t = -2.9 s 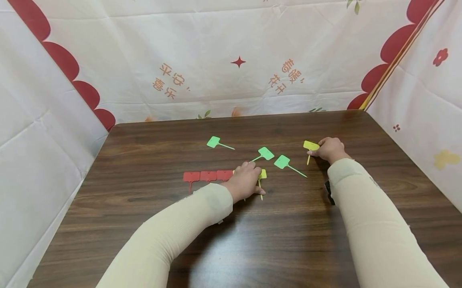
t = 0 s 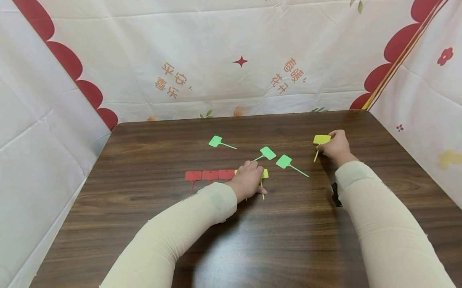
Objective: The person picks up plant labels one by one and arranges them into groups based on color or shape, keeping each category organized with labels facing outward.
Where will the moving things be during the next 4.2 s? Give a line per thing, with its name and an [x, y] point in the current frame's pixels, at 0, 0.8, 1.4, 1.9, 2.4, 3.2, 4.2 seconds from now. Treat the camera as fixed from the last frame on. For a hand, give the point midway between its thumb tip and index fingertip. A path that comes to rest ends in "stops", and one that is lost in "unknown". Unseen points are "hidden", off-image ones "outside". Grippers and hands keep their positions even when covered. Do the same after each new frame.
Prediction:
yellow plant label: [320, 142] [321, 139] [308, 139] [300, 144] [294, 151] [288, 162] [282, 170]
right hand: [332, 142] [331, 139] [318, 139] [310, 144] [304, 152] [297, 161] [291, 169]

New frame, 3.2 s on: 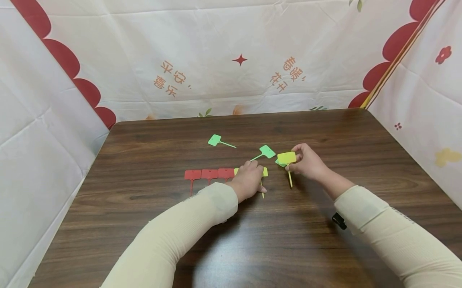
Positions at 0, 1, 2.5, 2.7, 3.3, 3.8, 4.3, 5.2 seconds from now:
yellow plant label: [287, 161] [281, 168] [280, 171] [279, 171] stops
right hand: [296, 160] [291, 168] [289, 170] stops

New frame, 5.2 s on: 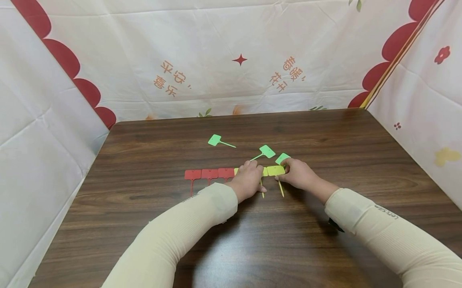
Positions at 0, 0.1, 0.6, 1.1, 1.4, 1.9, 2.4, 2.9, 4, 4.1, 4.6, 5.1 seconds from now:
left hand: [271, 185] [271, 185] [271, 185] [271, 184] [271, 185] [272, 184] [274, 183] [281, 180] [285, 181] stops
right hand: [286, 171] [286, 170] [285, 171] [284, 170] [283, 170] [292, 163] [300, 157] [304, 155] [298, 158] [297, 157] stops

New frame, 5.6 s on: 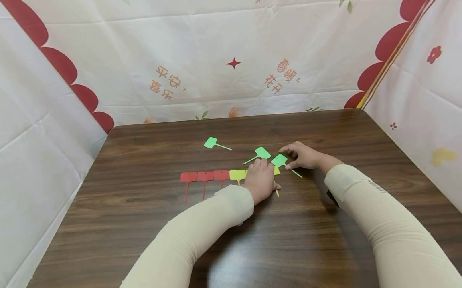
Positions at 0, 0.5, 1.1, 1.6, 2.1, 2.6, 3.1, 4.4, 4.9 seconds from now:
green plant label: [280, 161] [280, 161] [281, 161] [283, 161] [284, 161] [285, 160] [287, 161] [289, 167] [289, 169]
right hand: [289, 160] [289, 159] [290, 160] [292, 160] [292, 160] [294, 159] [296, 159] [299, 166] [299, 168]

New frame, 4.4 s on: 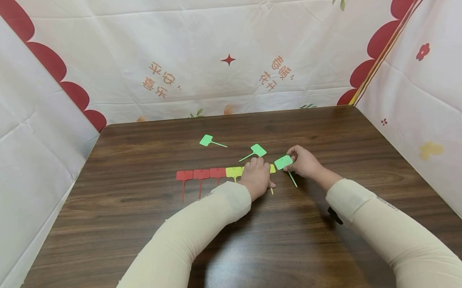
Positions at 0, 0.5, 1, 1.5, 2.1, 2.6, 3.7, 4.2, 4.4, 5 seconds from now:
left hand: [278, 180] [278, 180] [278, 180] [278, 180] [278, 179] [278, 180] [279, 175] [269, 172] [261, 169] [232, 164]
right hand: [294, 162] [294, 165] [293, 166] [294, 167] [293, 167] [293, 167] [300, 156] [295, 150] [291, 150] [275, 147]

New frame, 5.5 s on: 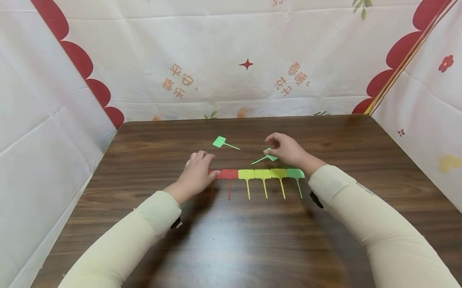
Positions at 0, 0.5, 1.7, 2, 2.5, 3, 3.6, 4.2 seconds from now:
left hand: [225, 165] [213, 167] [208, 169] [209, 169] [208, 168] [209, 168] [207, 168] [204, 171]
right hand: [273, 147] [257, 143] [241, 145] [239, 146] [240, 142] [236, 147] [233, 143] [231, 143]

